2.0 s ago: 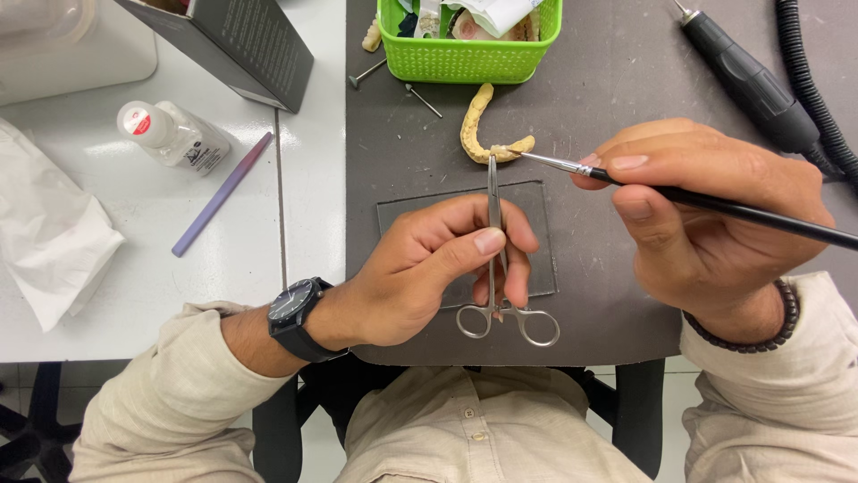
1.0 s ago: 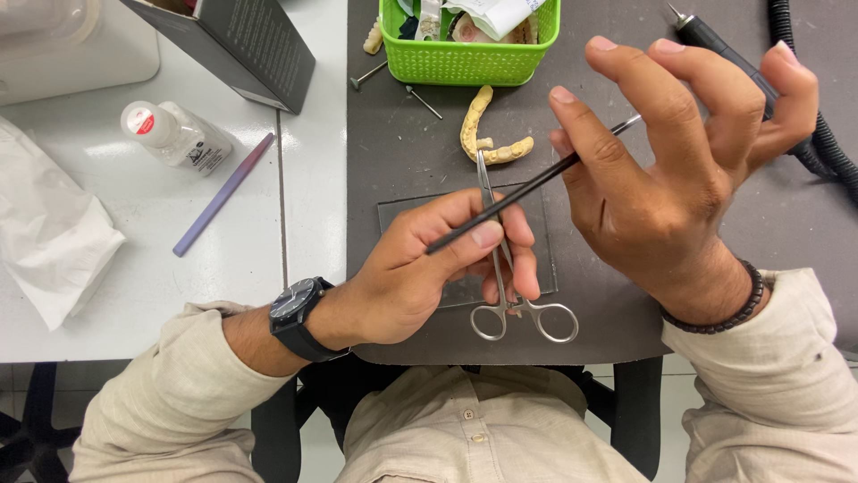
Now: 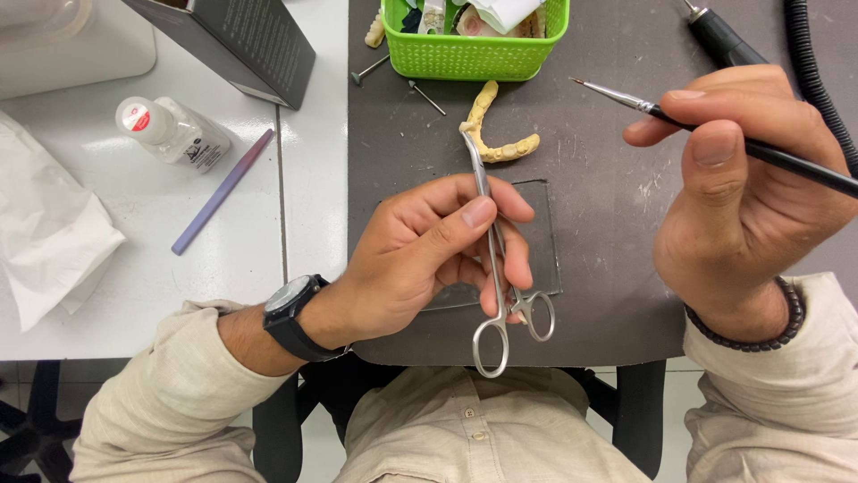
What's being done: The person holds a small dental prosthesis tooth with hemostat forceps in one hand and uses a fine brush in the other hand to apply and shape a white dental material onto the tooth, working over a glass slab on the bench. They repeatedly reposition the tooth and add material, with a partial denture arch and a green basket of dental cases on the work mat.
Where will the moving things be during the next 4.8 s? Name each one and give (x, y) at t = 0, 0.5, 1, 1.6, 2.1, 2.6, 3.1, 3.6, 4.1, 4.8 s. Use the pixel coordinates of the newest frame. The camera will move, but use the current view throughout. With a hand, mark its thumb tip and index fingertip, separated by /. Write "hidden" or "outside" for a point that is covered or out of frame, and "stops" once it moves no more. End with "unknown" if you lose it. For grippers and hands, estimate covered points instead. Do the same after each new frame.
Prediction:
steel hemostat forceps: (493, 244) (564, 257) (575, 248) (560, 245) (568, 249) (570, 239) (557, 219) stops
fine black-handled brush: (731, 140) (733, 299) (711, 339) (689, 336) (707, 347) (673, 277) (662, 265) (646, 267) (649, 265) (641, 311)
small prosthetic tooth: (466, 127) (548, 168) (541, 160) (518, 156) (528, 151) (544, 141) (532, 133) (537, 135) (532, 134) (515, 139)
left hand: (474, 195)/(525, 213) (539, 215)/(574, 232) (564, 245)/(591, 221) (544, 236)/(582, 221) (548, 227)/(582, 217) (560, 207)/(585, 214) (542, 190)/(570, 199) (542, 193)/(570, 199) (538, 193)/(567, 198) (529, 183)/(561, 195)
right hand: (690, 157)/(702, 109) (650, 354)/(691, 284) (622, 321)/(673, 323) (602, 320)/(650, 323) (608, 320)/(658, 319) (594, 329)/(636, 283) (591, 314)/(626, 273) (580, 287)/(607, 265) (583, 289)/(605, 264) (572, 292)/(593, 292)

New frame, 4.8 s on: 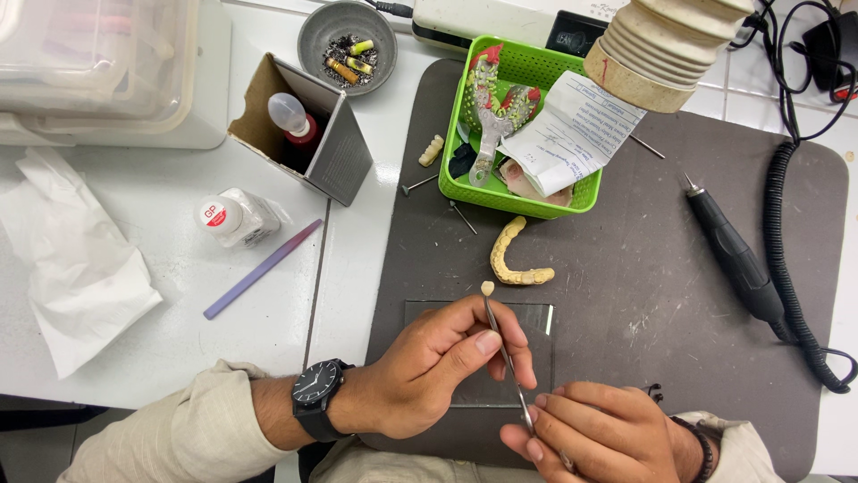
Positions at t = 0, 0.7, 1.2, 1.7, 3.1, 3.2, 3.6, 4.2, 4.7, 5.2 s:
steel hemostat forceps: (508, 362) (514, 358) (519, 359) (524, 375) (442, 275) (442, 278) (443, 282) (445, 283) (457, 299) (459, 299)
fine black-handled brush: (568, 464) hidden hidden outside (576, 315) (577, 314) (573, 313) (567, 311) (685, 304) (668, 303)
small prosthetic tooth: (487, 287) (475, 286) (484, 279) (491, 281) (403, 181) (403, 184) (405, 187) (409, 189) (434, 206) (436, 206)
left hand: (491, 335)/(517, 348) (492, 329)/(524, 343) (501, 327)/(532, 338) (504, 331)/(534, 352) (416, 242)/(456, 252) (417, 244)/(457, 253) (416, 248)/(456, 258) (420, 249)/(459, 258) (438, 264)/(479, 269) (443, 261)/(481, 269)
right hand: (513, 427)/(531, 436) (517, 442)/(520, 436) (517, 439)/(524, 445) (552, 475)/(554, 445) (506, 330)/(517, 319) (505, 330)/(515, 321) (504, 334)/(514, 323) (506, 337)/(513, 324) (640, 293)/(640, 298) (653, 294)/(642, 308)

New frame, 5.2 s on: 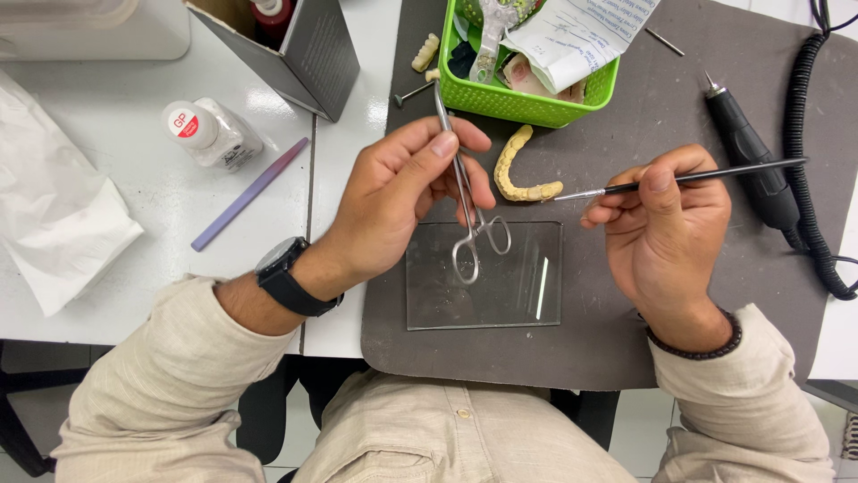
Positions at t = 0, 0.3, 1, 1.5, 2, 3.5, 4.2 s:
steel hemostat forceps: (461, 182) (509, 255) (524, 286) (524, 285) (523, 286) (439, 171) (437, 170)
fine black-handled brush: (681, 180) (728, 208) (690, 274) (686, 279) (689, 278) (588, 212) (603, 192)
small prosthetic tooth: (432, 75) (492, 154) (508, 195) (507, 194) (508, 194) (381, 68) (383, 71)
left hand: (442, 138)/(483, 150) (492, 213)/(526, 229) (512, 243)/(544, 268) (514, 243)/(545, 263) (512, 244)/(544, 265) (402, 127)/(450, 119) (404, 130)/(450, 125)
right hand: (665, 171)/(652, 191) (696, 216)/(693, 197) (635, 262)/(662, 231) (612, 254)/(623, 227) (607, 246)/(622, 224) (516, 233)/(519, 228) (546, 216)/(547, 212)

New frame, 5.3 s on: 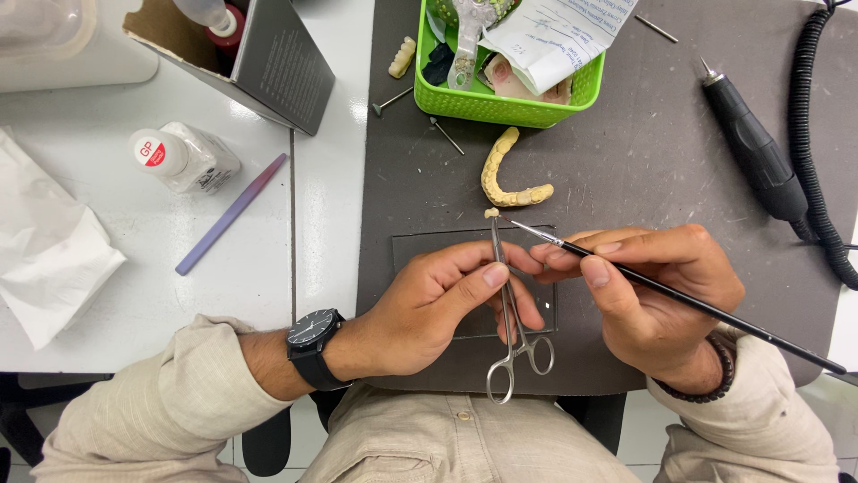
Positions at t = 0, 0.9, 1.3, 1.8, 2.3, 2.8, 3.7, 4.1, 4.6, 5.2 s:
fine black-handled brush: (676, 294) (695, 262) (604, 234) (528, 227) (530, 228) (691, 239) (673, 289) stops
small prosthetic tooth: (491, 212) (483, 205) (466, 198) (472, 215) stops
left hand: (495, 267)/(536, 271) (488, 259)/(532, 269) (481, 248)/(521, 264) (486, 267)/(525, 282) (488, 268)/(525, 284) stops
right hand: (596, 253)/(615, 242) (616, 226)/(642, 209) (605, 194)/(612, 174) (565, 189)/(550, 174) (574, 191)/(552, 175) (626, 213)/(635, 187) (571, 250)/(571, 235) stops

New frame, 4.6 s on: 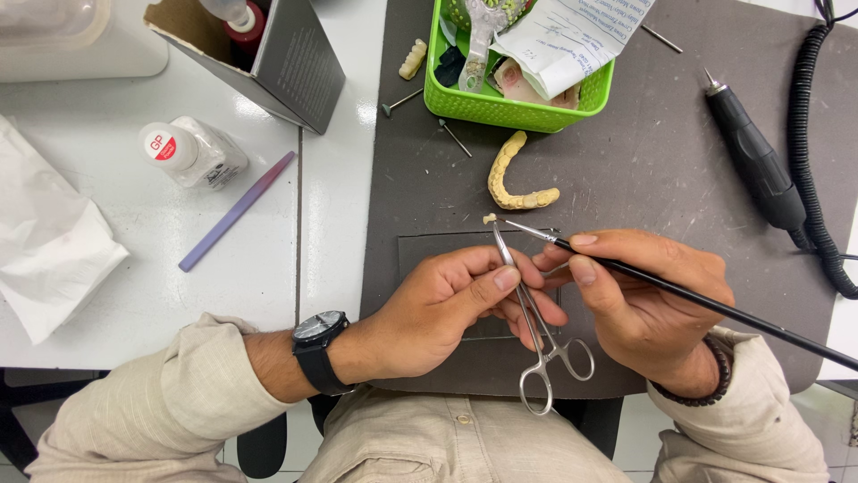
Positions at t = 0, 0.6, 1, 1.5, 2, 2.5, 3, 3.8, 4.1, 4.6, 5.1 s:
fine black-handled brush: (681, 293) (678, 293) (718, 218) (546, 232) (538, 225) (542, 224) (750, 191) (672, 314) (674, 312) (674, 315) (709, 240)
right hand: (581, 255)/(581, 237) (577, 255)/(579, 237) (647, 202)/(659, 184) (580, 207)/(561, 187) (578, 204)/(559, 185) (583, 201)/(566, 182) (676, 183)/(675, 162) (580, 260)/(586, 245) (579, 260)/(587, 246) (576, 261)/(584, 247) (655, 221)/(666, 207)

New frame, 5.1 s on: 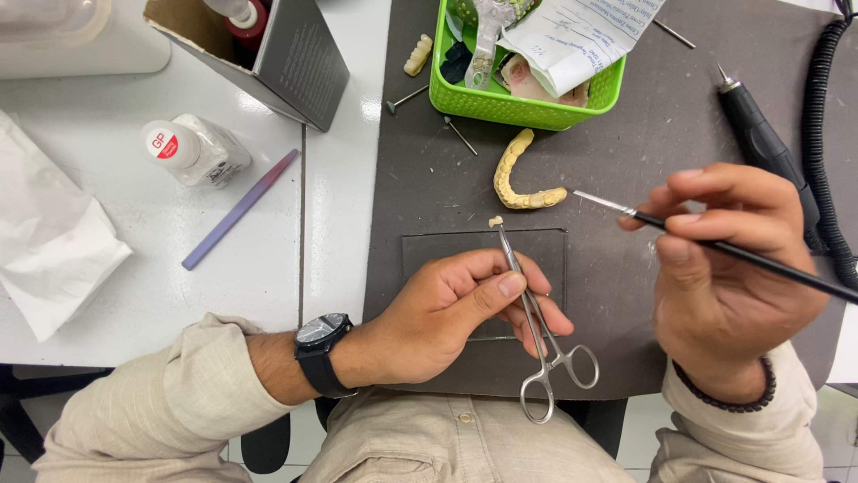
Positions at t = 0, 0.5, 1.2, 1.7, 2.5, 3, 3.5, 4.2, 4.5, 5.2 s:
fine black-handled brush: (724, 247) (569, 250) (552, 242) (594, 247) (727, 247) (692, 300) (692, 300) (690, 300) (718, 276) (538, 257)
right hand: (668, 226)/(680, 212) (580, 204)/(578, 190) (588, 209)/(578, 185) (609, 202)/(600, 180) (672, 239)/(670, 215) (610, 269)/(612, 252) (603, 263)/(603, 251) (602, 263)/(602, 251) (654, 251)/(660, 233) (585, 209)/(575, 195)

